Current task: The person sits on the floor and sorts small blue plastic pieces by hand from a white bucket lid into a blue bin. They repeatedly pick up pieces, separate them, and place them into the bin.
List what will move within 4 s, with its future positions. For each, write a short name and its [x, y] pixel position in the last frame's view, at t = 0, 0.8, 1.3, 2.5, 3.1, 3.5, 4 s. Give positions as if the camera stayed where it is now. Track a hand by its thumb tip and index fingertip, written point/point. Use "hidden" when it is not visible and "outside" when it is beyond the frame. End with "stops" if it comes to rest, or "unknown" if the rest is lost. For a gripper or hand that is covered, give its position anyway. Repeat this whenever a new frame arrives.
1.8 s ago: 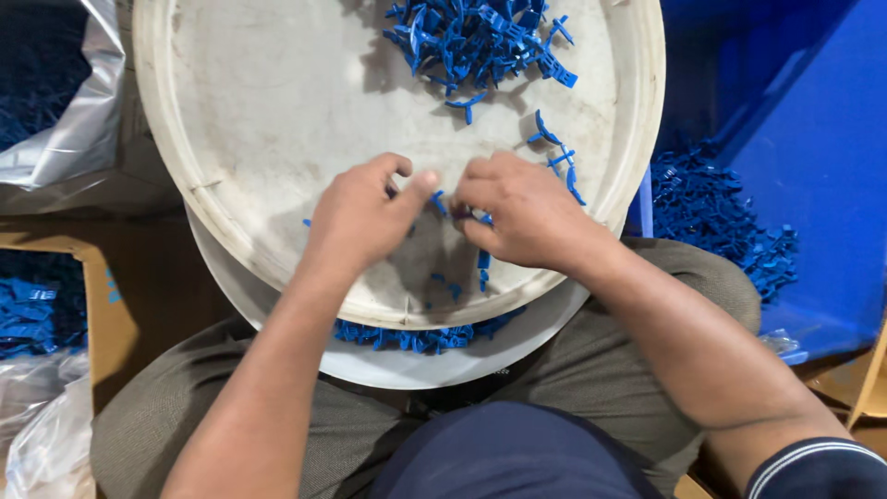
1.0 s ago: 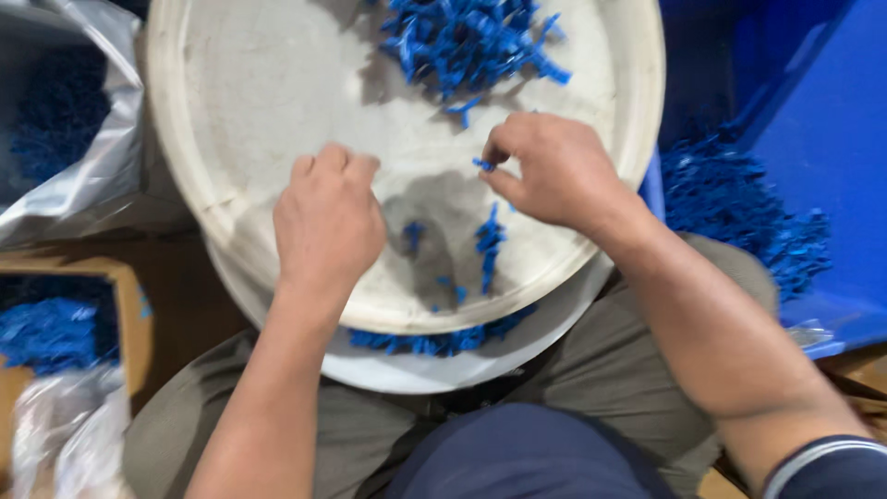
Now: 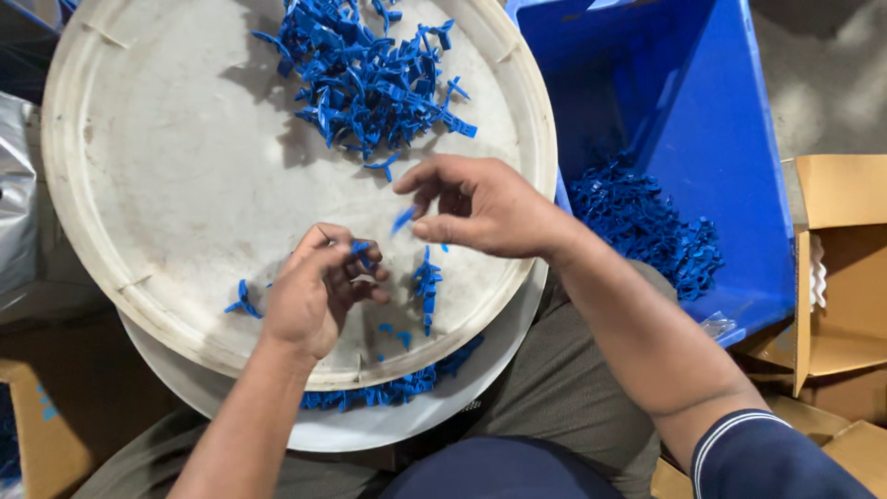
first handful of blue plastic pieces: [360, 256] [342, 256] hidden [344, 248] [299, 263] [264, 274] [276, 274]
left hand: [344, 245]/[351, 244] [385, 249]/[390, 246] [387, 307]/[384, 307] [359, 246]/[362, 273] [383, 290]/[386, 292] [261, 235]/[279, 239] [320, 261]/[309, 251]
right hand: [423, 236]/[407, 195] [381, 270]/[389, 249] [383, 310]/[383, 286] [380, 283]/[384, 261] [374, 282]/[371, 248] [395, 289]/[375, 246] [357, 252]/[328, 218]

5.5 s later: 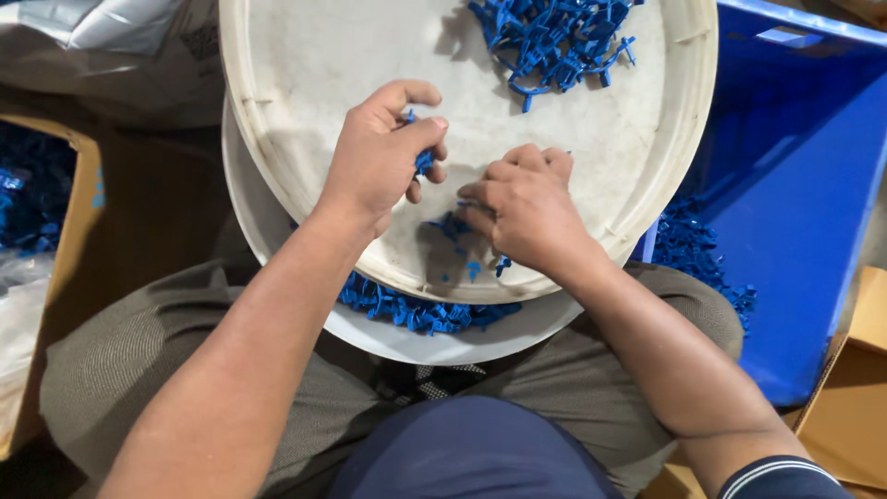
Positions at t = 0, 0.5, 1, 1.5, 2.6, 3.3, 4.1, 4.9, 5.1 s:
first handful of blue plastic pieces: [420, 152] [427, 196] [416, 178] [399, 135] [422, 143] [438, 184] hidden hidden hidden
left hand: [438, 124]/[442, 113] [431, 131]/[448, 158] [437, 148]/[439, 141] [440, 127]/[430, 136] [460, 141]/[454, 148] [466, 130]/[460, 145] [455, 191]/[438, 185] [461, 194]/[434, 183] [452, 182]/[437, 178]
right hand: [465, 218]/[468, 197] [468, 212]/[474, 189] [526, 152]/[537, 108] [532, 141]/[540, 125] [480, 184]/[498, 149] [491, 166]/[498, 142] [644, 102]/[627, 77] [580, 93]/[580, 105] [609, 126]/[634, 110]

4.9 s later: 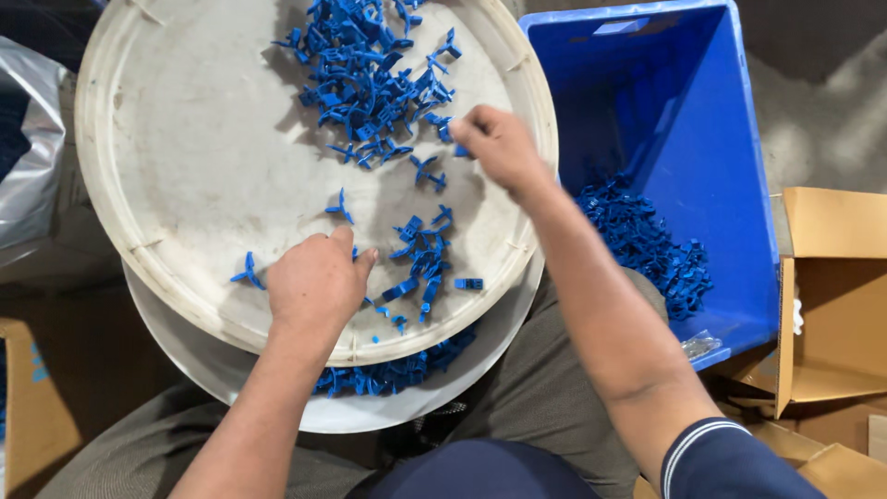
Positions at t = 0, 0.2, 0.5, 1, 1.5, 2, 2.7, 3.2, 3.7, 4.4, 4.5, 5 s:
first handful of blue plastic pieces: hidden hidden [335, 259] [326, 251] [326, 253] [330, 262] [359, 264] [308, 260] [326, 260] [348, 275] [335, 291] outside
left hand: [369, 256]/[344, 254] [358, 248]/[345, 248] [347, 213]/[341, 225] [333, 213]/[326, 206] [350, 218]/[341, 210] [351, 220]/[347, 219] [311, 203]/[362, 219] [311, 213]/[308, 217] [360, 233]/[353, 243] [371, 247]/[377, 263] [349, 247]/[356, 259] outside
right hand: [449, 133]/[458, 141] [483, 153]/[501, 132] [422, 182]/[435, 175] [427, 221]/[454, 206] [394, 225]/[403, 211] [419, 218]/[440, 210] [376, 274]/[341, 247] [432, 280]/[426, 280] [424, 310]/[429, 287] [380, 269]/[390, 261] [386, 283]/[396, 276] [433, 269]/[425, 255]

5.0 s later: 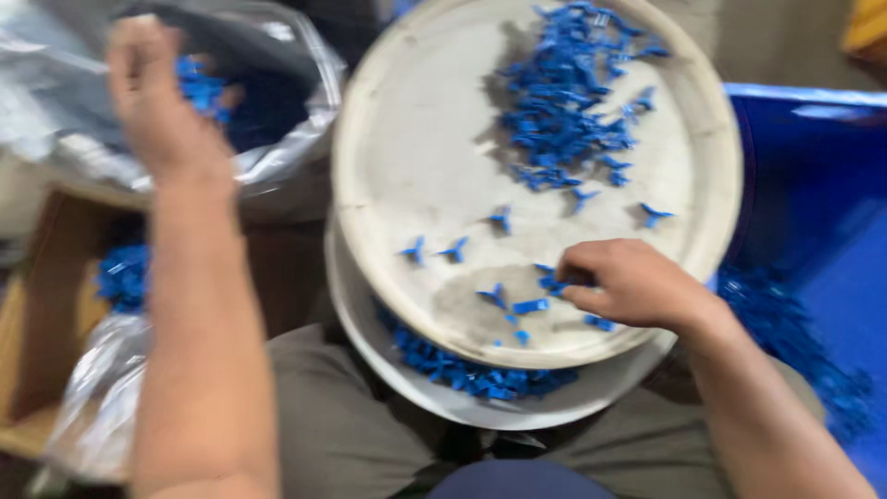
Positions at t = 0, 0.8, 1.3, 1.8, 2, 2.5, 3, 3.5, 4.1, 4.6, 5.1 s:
second handful of blue plastic pieces: hidden hidden hidden [433, 202] [434, 217] [426, 227] hidden hidden [425, 228] [412, 227] [435, 250]
left hand: [143, 19]/[142, 16] [524, 309]/[522, 286] [523, 208]/[534, 185] [453, 211]/[452, 192] [442, 228]/[434, 198] [411, 235]/[424, 216] [435, 240]/[448, 215] [444, 233]/[447, 226] [412, 190]/[427, 189] [423, 200]/[408, 184] [455, 213]/[452, 206]
right hand: [566, 296]/[560, 280] [568, 270]/[559, 256] [620, 172]/[631, 147] [588, 195]/[577, 190] [557, 216]/[554, 192] [574, 243]/[565, 228] [513, 266]/[496, 233] [520, 240]/[515, 227] [472, 222]/[464, 189] [511, 298]/[509, 277] [573, 212]/[574, 202]

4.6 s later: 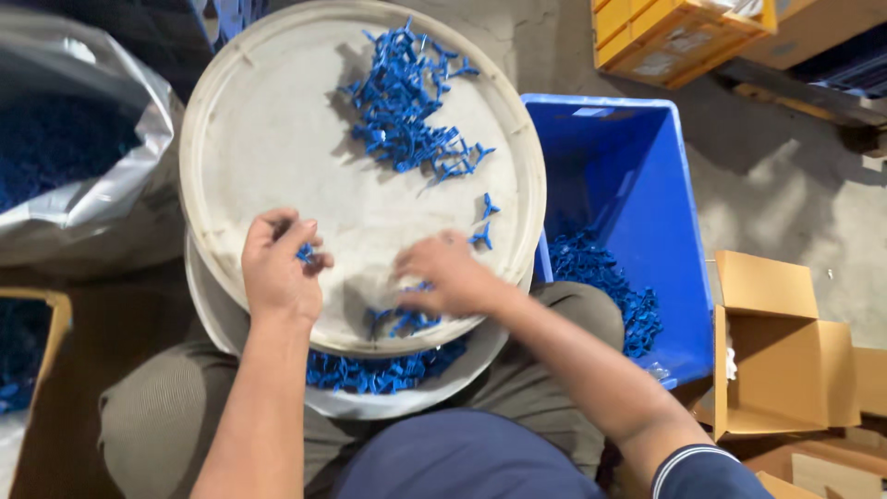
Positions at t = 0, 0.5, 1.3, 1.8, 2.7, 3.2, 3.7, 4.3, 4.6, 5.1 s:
second handful of blue plastic pieces: [305, 254] [331, 272] [381, 249] [395, 257] [398, 258] [403, 269] [352, 268] [340, 287] [329, 240] [361, 232]
left hand: [311, 227]/[293, 215] [343, 235]/[339, 230] [406, 264]/[403, 275] [408, 276]/[403, 281] [409, 273]/[399, 280] [400, 287]/[389, 287] [353, 232]/[355, 247] [348, 246]/[339, 247] [331, 208]/[337, 204] [404, 239]/[391, 207]
right hand: [409, 299]/[403, 282] [442, 217]/[441, 209] [424, 231]/[409, 220] [405, 264]/[402, 255] [421, 236]/[424, 239] [417, 251]/[413, 238] [440, 260]/[442, 262] [456, 182]/[453, 142] [431, 221]/[439, 202] [433, 213]/[434, 200]

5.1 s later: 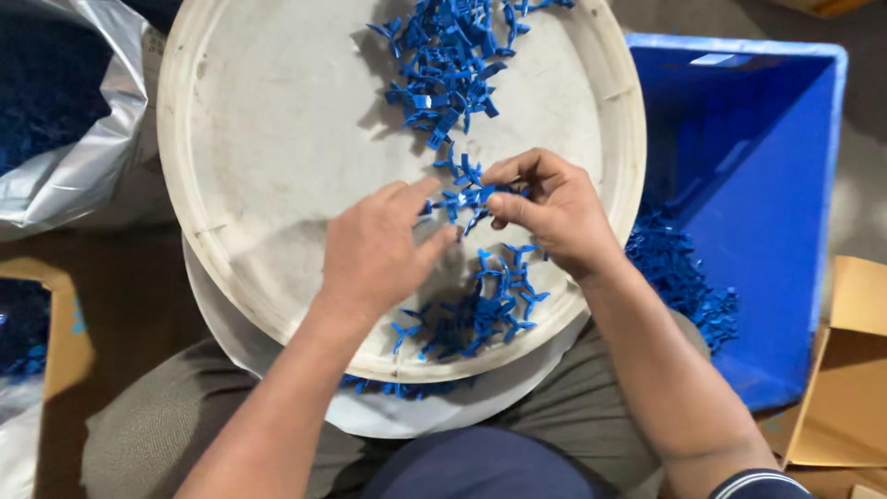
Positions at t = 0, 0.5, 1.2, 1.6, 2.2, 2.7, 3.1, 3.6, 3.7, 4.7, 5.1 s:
second handful of blue plastic pieces: [396, 226] [430, 211] [435, 222] [398, 201] [393, 222] [449, 234] [419, 239] [393, 226] [394, 209] [404, 224] [403, 222]
tangled clump of blue plastic pieces: [466, 194] [461, 198] [472, 190] [470, 169] [470, 169] hidden hidden hidden hidden hidden hidden
left hand: [449, 239]/[435, 194] [449, 213]/[440, 227] [446, 234]/[431, 241] [432, 199]/[421, 217] [405, 189]/[397, 197] [470, 247]/[460, 233] [433, 205]/[448, 221] [425, 197]/[427, 189] [436, 198]/[433, 197] [395, 167]/[420, 188] [410, 175]/[416, 187]
right hand: [489, 206]/[493, 184] [474, 221]/[476, 200] [492, 183]/[485, 183] [473, 247]/[489, 228] [480, 192]/[493, 172] [458, 226]/[469, 226] [498, 227]/[508, 208] [484, 211]/[494, 200] [482, 220]/[489, 213] [465, 192]/[461, 170] [459, 217]/[456, 206]

